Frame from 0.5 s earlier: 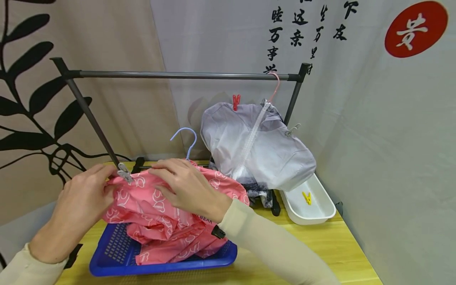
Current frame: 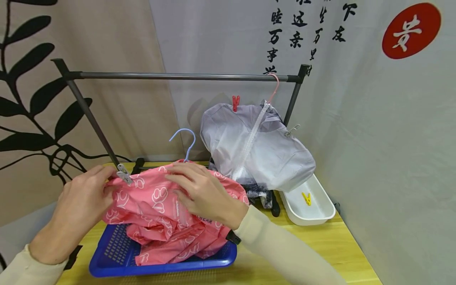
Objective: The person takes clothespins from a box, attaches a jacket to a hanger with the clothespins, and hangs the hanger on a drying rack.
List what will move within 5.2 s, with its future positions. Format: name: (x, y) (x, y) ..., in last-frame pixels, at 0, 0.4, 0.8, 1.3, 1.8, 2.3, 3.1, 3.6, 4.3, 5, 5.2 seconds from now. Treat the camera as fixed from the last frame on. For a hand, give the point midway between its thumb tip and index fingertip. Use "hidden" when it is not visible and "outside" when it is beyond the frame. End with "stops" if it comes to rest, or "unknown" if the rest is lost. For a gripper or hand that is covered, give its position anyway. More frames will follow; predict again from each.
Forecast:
gray clothespin: (124, 175) (122, 176) (121, 178) (121, 180) stops
left hand: (116, 184) (114, 184) (110, 185) (111, 187) (108, 188) stops
right hand: (165, 182) (178, 187) (198, 188) (223, 188) (243, 187) (266, 184) (297, 183) (306, 184) (306, 189) (300, 198) (301, 201)

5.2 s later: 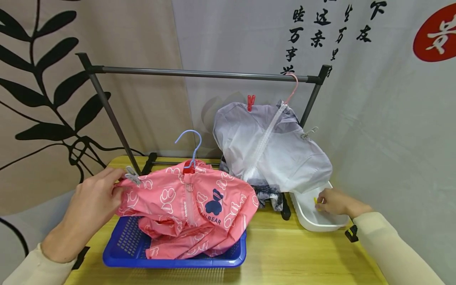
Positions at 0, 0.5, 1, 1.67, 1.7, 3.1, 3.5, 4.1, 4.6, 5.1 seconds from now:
yellow clothespin: (318, 203) (321, 213) (321, 214) (320, 213) (320, 213) (316, 201) (312, 199) (302, 194) (294, 189) (288, 184)
right hand: (312, 207) (315, 212) (314, 211) (311, 208) (311, 208) (304, 203) (302, 201) (294, 195) (288, 190) (283, 185)

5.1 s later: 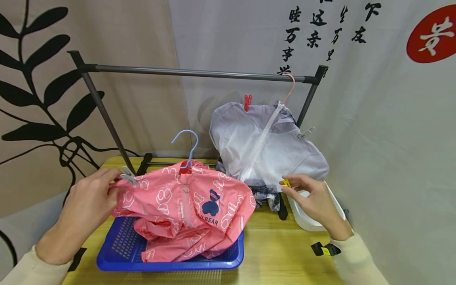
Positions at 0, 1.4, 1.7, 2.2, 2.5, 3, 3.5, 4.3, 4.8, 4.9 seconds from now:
yellow clothespin: (286, 184) (261, 172) (257, 171) (251, 171) (248, 172) (243, 171) (242, 172) (238, 174) (235, 177) (235, 177)
right hand: (280, 185) (254, 174) (250, 173) (245, 173) (244, 171) (242, 169) (241, 170) (238, 170) (235, 172) (234, 172)

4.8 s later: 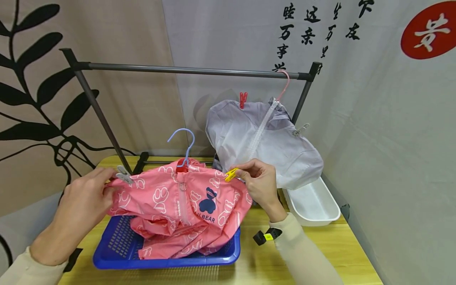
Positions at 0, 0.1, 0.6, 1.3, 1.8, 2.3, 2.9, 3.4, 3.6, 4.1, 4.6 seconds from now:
gray clothespin: (124, 176) (124, 176) (124, 175) (125, 174) (125, 172) (128, 169) (132, 163) (133, 162) stops
left hand: (113, 182) (113, 182) (114, 182) (114, 181) (114, 177) (114, 177) (108, 213) (112, 222) stops
right hand: (231, 169) (231, 170) (229, 172) (222, 183) (223, 191) (226, 191) (225, 189) (225, 188) (225, 187) stops

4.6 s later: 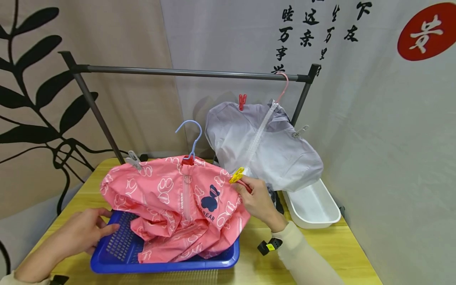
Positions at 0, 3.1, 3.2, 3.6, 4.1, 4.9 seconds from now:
pink jacket on a blue hanger: (182, 204) (192, 186) (193, 186) (193, 186) (196, 187) (198, 188)
yellow clothespin: (237, 175) (261, 155) stops
gray clothespin: (134, 161) (153, 128) (154, 128) stops
blue plastic basket: (167, 232) hidden (143, 226) stops
right hand: (226, 185) (247, 165) stops

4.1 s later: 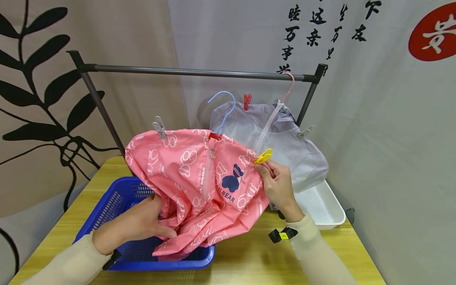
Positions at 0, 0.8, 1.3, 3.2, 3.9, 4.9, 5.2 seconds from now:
pink jacket on a blue hanger: (199, 187) (201, 188) (203, 186) (204, 191) (203, 192) (206, 184) (209, 181)
yellow clothespin: (264, 157) (263, 159) (264, 160) (255, 166) (255, 168) (260, 163) (263, 161)
gray clothespin: (160, 128) (161, 129) (168, 124) (162, 141) (161, 145) (167, 131) (169, 126)
right hand: (250, 165) (249, 168) (251, 167) (243, 177) (242, 179) (247, 174) (250, 172)

